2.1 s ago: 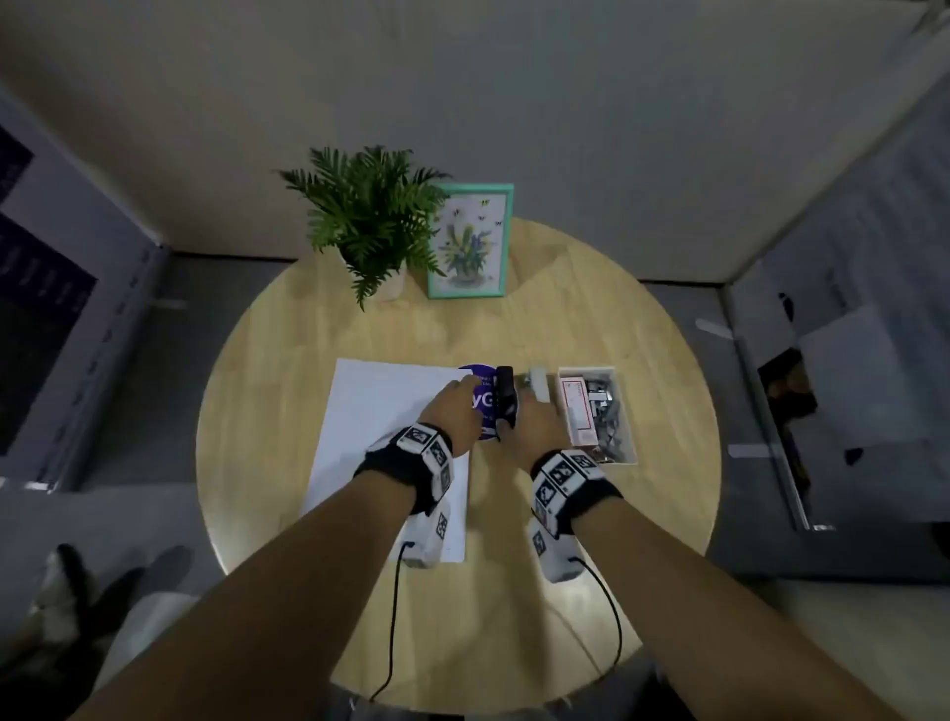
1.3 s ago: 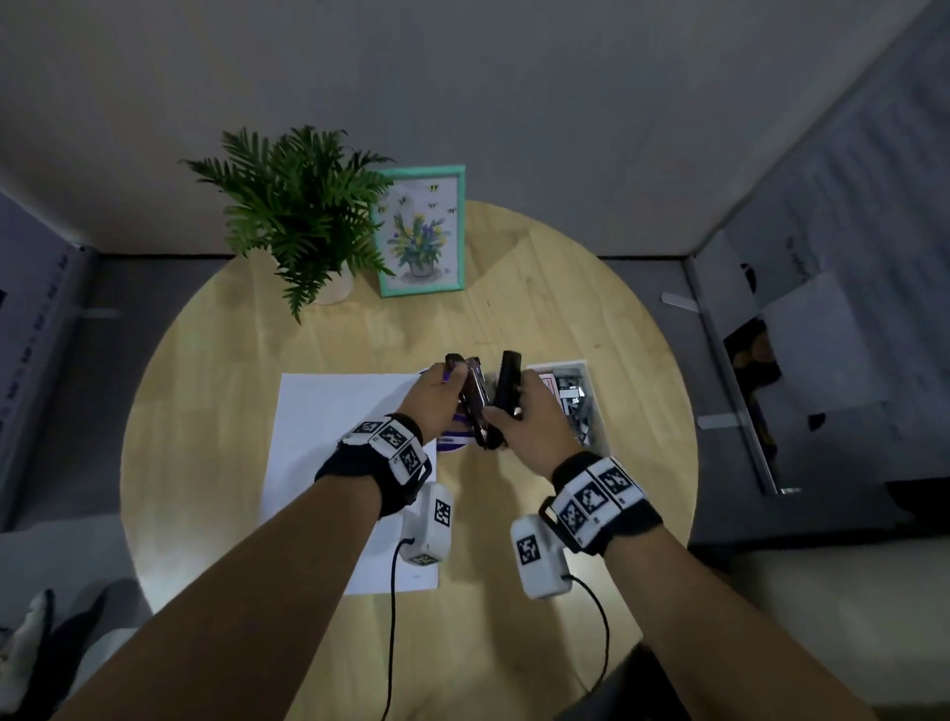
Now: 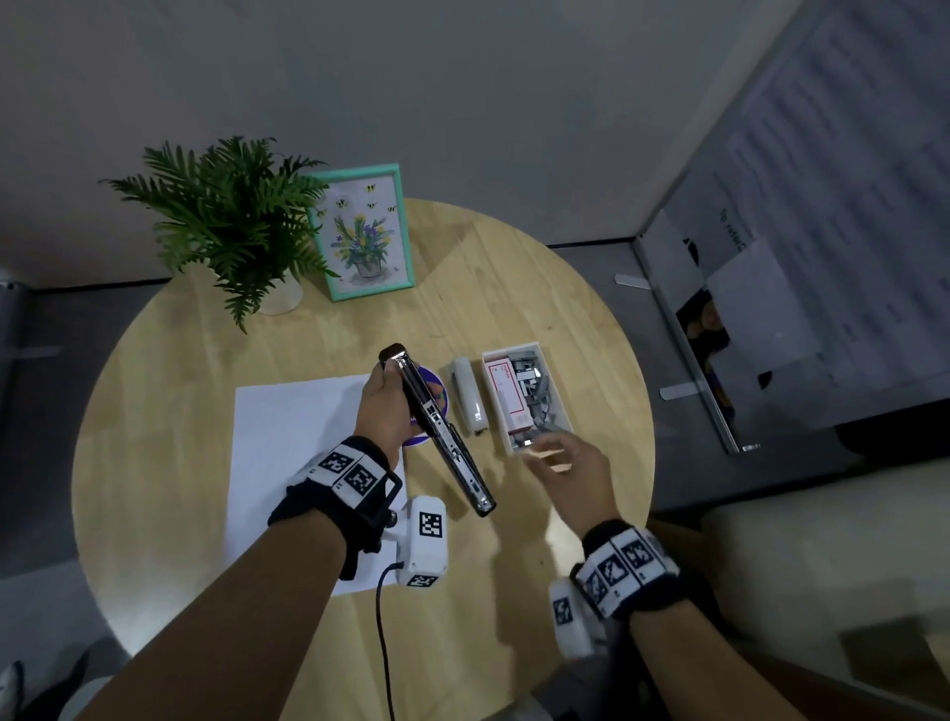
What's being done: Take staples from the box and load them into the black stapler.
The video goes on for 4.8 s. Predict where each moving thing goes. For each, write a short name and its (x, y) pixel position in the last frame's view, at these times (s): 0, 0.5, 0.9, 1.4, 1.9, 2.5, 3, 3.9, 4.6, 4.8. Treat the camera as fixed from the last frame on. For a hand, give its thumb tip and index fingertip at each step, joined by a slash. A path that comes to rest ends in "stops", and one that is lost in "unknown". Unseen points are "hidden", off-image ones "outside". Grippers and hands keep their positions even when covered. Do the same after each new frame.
black stapler: (439, 431) (451, 443) (451, 442) (462, 442) (466, 439) (463, 443) (461, 438) (467, 451) (468, 452) (475, 435)
strip of staples: hidden hidden hidden (490, 354) (443, 374) (437, 368) (436, 374) (430, 386) hidden hidden
left hand: (393, 361)/(417, 368) (404, 374)/(433, 381) (404, 372)/(433, 380) (416, 364)/(447, 374) (420, 371)/(452, 378) (413, 365)/(451, 368) (415, 364)/(451, 370) (406, 368)/(446, 371) (393, 382)/(432, 389) (386, 387)/(427, 387)
right hand: (523, 459)/(530, 449) (559, 415)/(553, 397) (555, 419)/(550, 391) (485, 368)/(493, 351) (440, 382)/(447, 367) (445, 376)/(435, 358) (439, 382)/(435, 382) (447, 417)/(437, 400) (491, 485)/(497, 384) (511, 501)/(515, 428)

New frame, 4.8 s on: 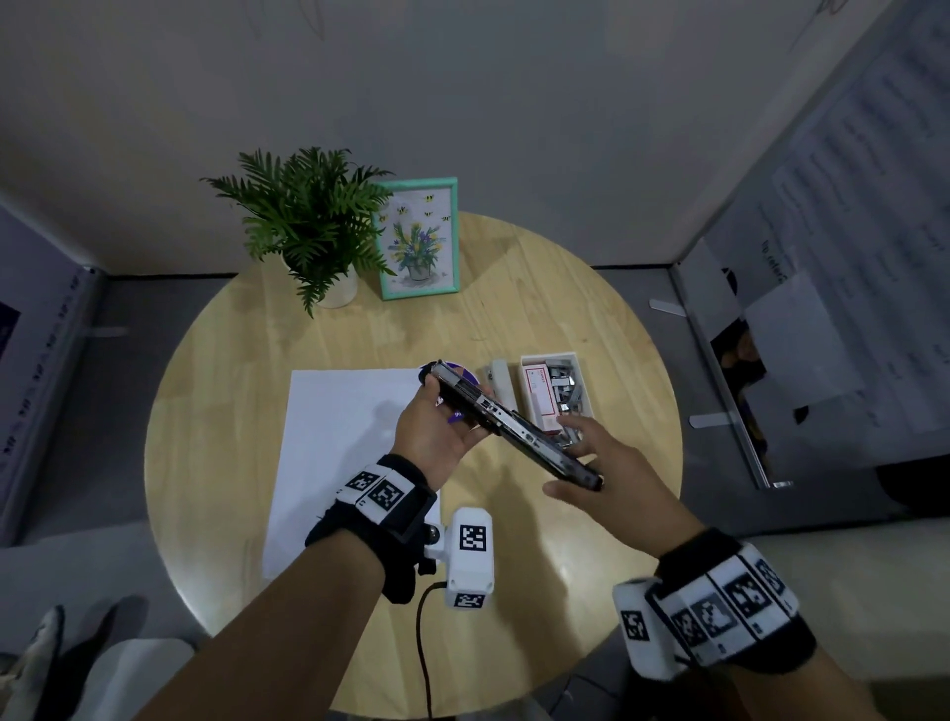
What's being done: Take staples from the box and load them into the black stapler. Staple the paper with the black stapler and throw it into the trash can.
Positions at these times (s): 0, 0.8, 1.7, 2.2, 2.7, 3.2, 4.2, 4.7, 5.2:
black stapler: (512, 425) (544, 406) (491, 394) (453, 397) (425, 409) (442, 425) (433, 302) (458, 333) (483, 326)
white paper sheet: (353, 470) (353, 470) (353, 470) (353, 470) (353, 470) (370, 471) (371, 447) (413, 463) (417, 460)
left hand: (434, 375)/(470, 379) (459, 400)/(465, 389) (449, 361)/(486, 374) (438, 380)/(421, 360) (373, 386)/(372, 405) (314, 415)/(298, 381) (386, 394)/(379, 417) (428, 400)/(421, 426) (437, 407)/(421, 439)
right hand: (542, 488)/(550, 421) (590, 422)/(596, 396) (488, 406)/(494, 379) (488, 382)/(489, 398) (441, 387)/(433, 394) (453, 404)/(448, 409) (427, 250)/(439, 259) (453, 279)/(460, 292) (472, 270)/(465, 310)

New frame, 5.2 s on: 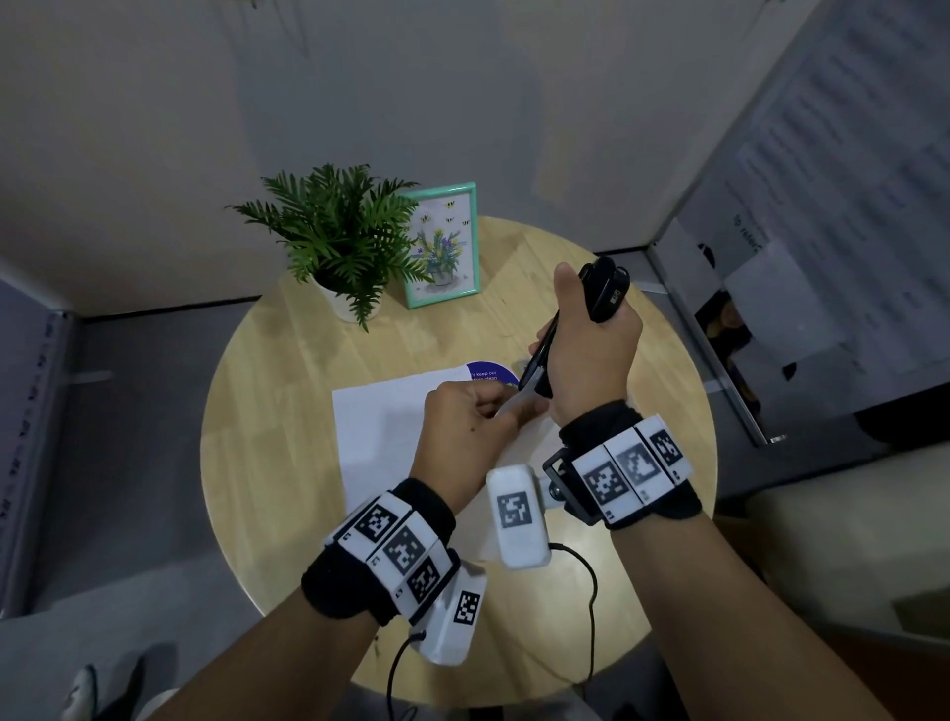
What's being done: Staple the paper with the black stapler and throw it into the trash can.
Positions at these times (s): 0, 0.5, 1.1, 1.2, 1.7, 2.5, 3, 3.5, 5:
black stapler: (582, 317) (623, 306) (599, 362) (606, 366) (613, 378) (610, 386) (598, 373) (515, 391) (515, 409)
white paper sheet: (520, 450) (507, 442) (532, 337) (539, 330) (556, 341) (554, 346) (488, 429) (420, 506) (15, 509)
left hand: (542, 397)/(534, 428) (508, 376)/(502, 398) (475, 355)/(508, 336) (470, 358)/(509, 337) (479, 349)/(521, 331) (479, 356)/(518, 336) (387, 333)/(383, 333) (322, 417)/(320, 425) outside
right hand: (565, 267)/(565, 304) (606, 252)/(617, 261) (548, 318)/(590, 338) (552, 331)/(593, 343) (553, 352)/(596, 353) (557, 353)/(588, 358) (573, 340)/(582, 331) (503, 378)/(515, 371) (88, 578)/(108, 530)

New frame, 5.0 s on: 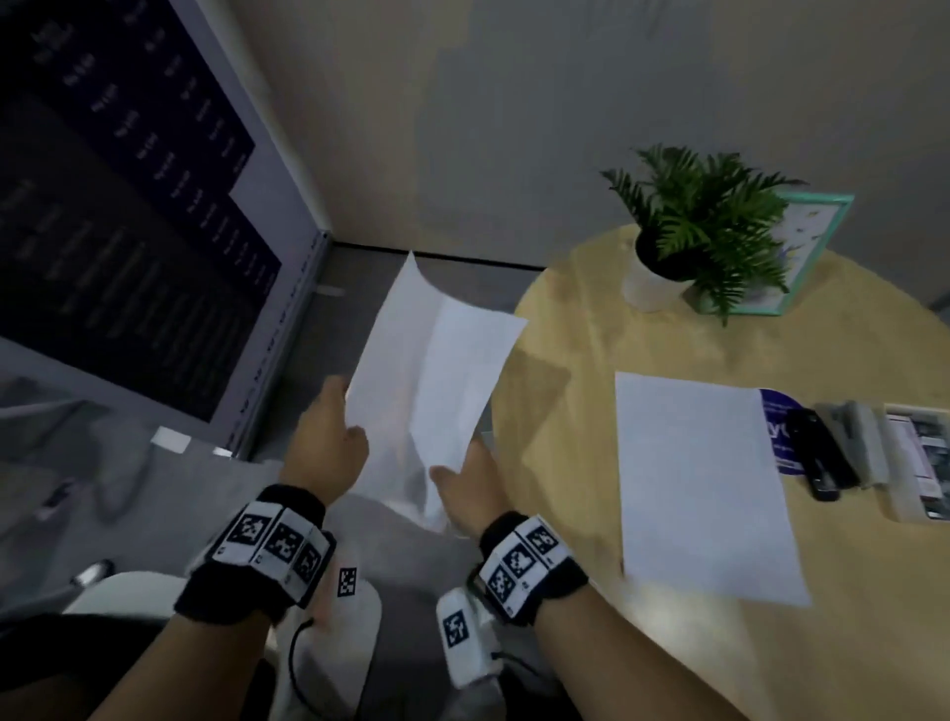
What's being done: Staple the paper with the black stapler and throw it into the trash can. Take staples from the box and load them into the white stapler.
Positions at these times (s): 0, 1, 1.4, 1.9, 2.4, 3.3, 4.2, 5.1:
white stapler: (861, 443) (861, 443) (861, 443) (861, 443) (870, 427) (935, 424) outside (896, 458)
white paper sheet: (426, 389) (479, 479) (479, 481) hidden hidden hidden hidden hidden
left hand: (347, 430)/(353, 390) (454, 464)/(444, 452) (412, 418)/(413, 401) (608, 400)/(618, 398) (887, 466)/(882, 433) outside/(920, 361) outside (940, 428)/outside
right hand: (434, 466)/(441, 430) (468, 519)/(472, 530) (402, 494)/(414, 491) (595, 519)/(589, 517) (902, 454)/(894, 438) outside outside outside

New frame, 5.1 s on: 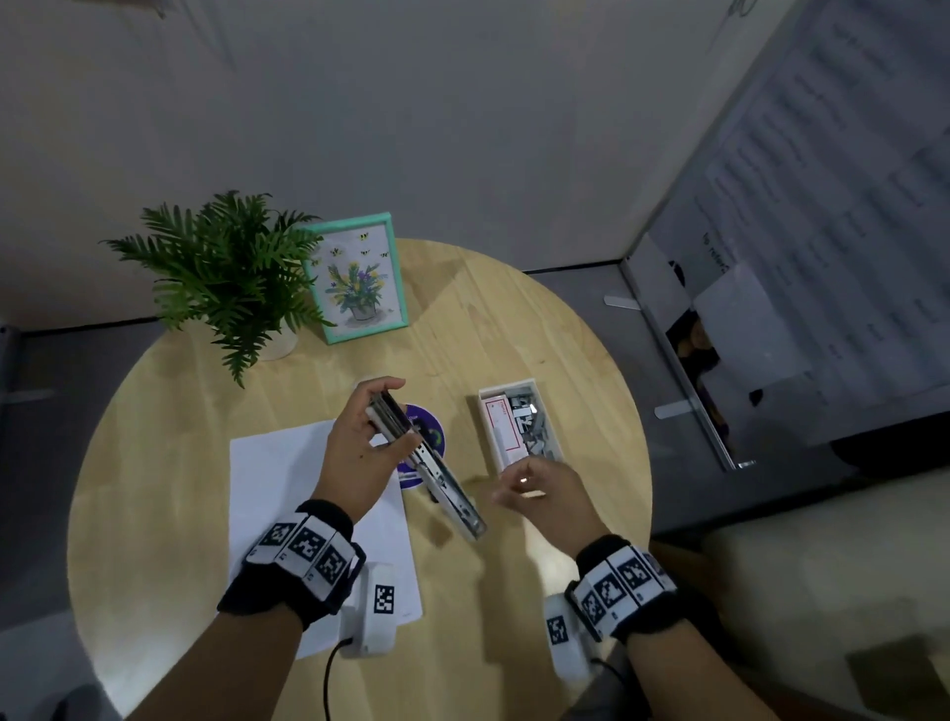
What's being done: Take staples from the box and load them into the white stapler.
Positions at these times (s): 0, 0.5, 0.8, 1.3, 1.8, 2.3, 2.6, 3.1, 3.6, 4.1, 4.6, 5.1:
white stapler: (427, 465) (442, 472) (446, 466) (447, 462) (476, 477) (467, 485) (456, 464) (419, 427) (406, 420) (407, 420) (403, 422) (440, 428)
strip of staples: hidden hidden hidden (536, 438) (511, 385) (472, 395) (453, 387) (409, 403) (403, 405) (402, 407) (389, 404) hidden
left hand: (421, 438)/(409, 388) (434, 446)/(421, 396) (437, 438)/(424, 389) (438, 434)/(425, 384) (456, 433)/(444, 369) (443, 439)/(428, 395) (429, 430)/(416, 386) (431, 425)/(408, 402) (428, 425)/(408, 403) (432, 430)/(412, 404) (428, 434)/(407, 411) (403, 420)/(382, 402)
right hand: (494, 500)/(506, 489) (556, 451)/(552, 452) (551, 458)/(548, 441) (541, 450)/(538, 450) (502, 398)/(506, 392) (460, 404)/(449, 383) (461, 389)/(439, 381) (422, 409)/(407, 401) (411, 413)/(403, 401) (411, 416)/(405, 404) (421, 416)/(388, 408) (464, 467)/(463, 444)

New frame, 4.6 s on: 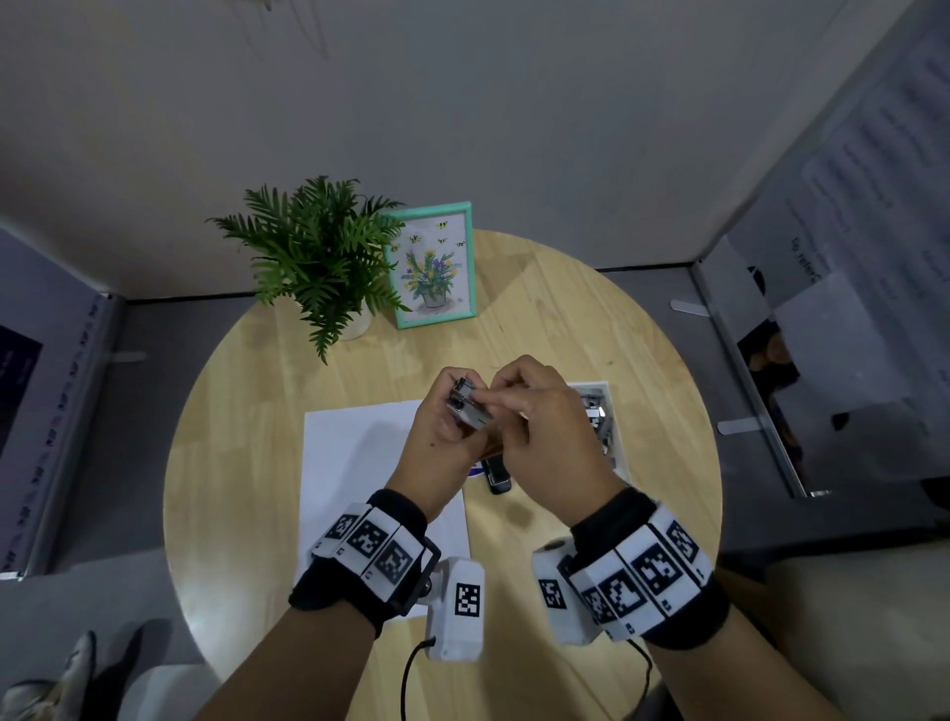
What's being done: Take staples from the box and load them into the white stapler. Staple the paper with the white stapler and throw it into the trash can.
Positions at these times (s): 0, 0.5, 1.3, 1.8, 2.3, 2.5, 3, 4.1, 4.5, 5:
white stapler: (475, 410) (511, 421) (539, 413) (534, 417) (504, 420) (510, 420) (501, 421) (466, 428) (458, 404) (444, 343)
white paper sheet: (376, 502) (376, 502) (376, 502) (376, 502) (376, 502) (376, 502) (376, 502) (404, 510) (385, 504) (409, 480)
left hand: (504, 424)/(487, 399) (480, 408)/(463, 388) (440, 398)/(442, 397) (459, 410)/(466, 410) (469, 415)/(477, 411) (475, 411)/(490, 410) (479, 411)/(475, 400) (343, 443)/(295, 433) (349, 422)/(340, 432) (375, 422)/(372, 461)
right hand: (501, 405)/(468, 394) (539, 461)/(539, 438) (582, 438)/(602, 414) (571, 424)/(589, 405) (517, 435)/(520, 402) (503, 433)/(501, 399) (497, 419)/(517, 367) (459, 383)/(451, 407) (445, 359)/(445, 376) (432, 277)/(421, 304)

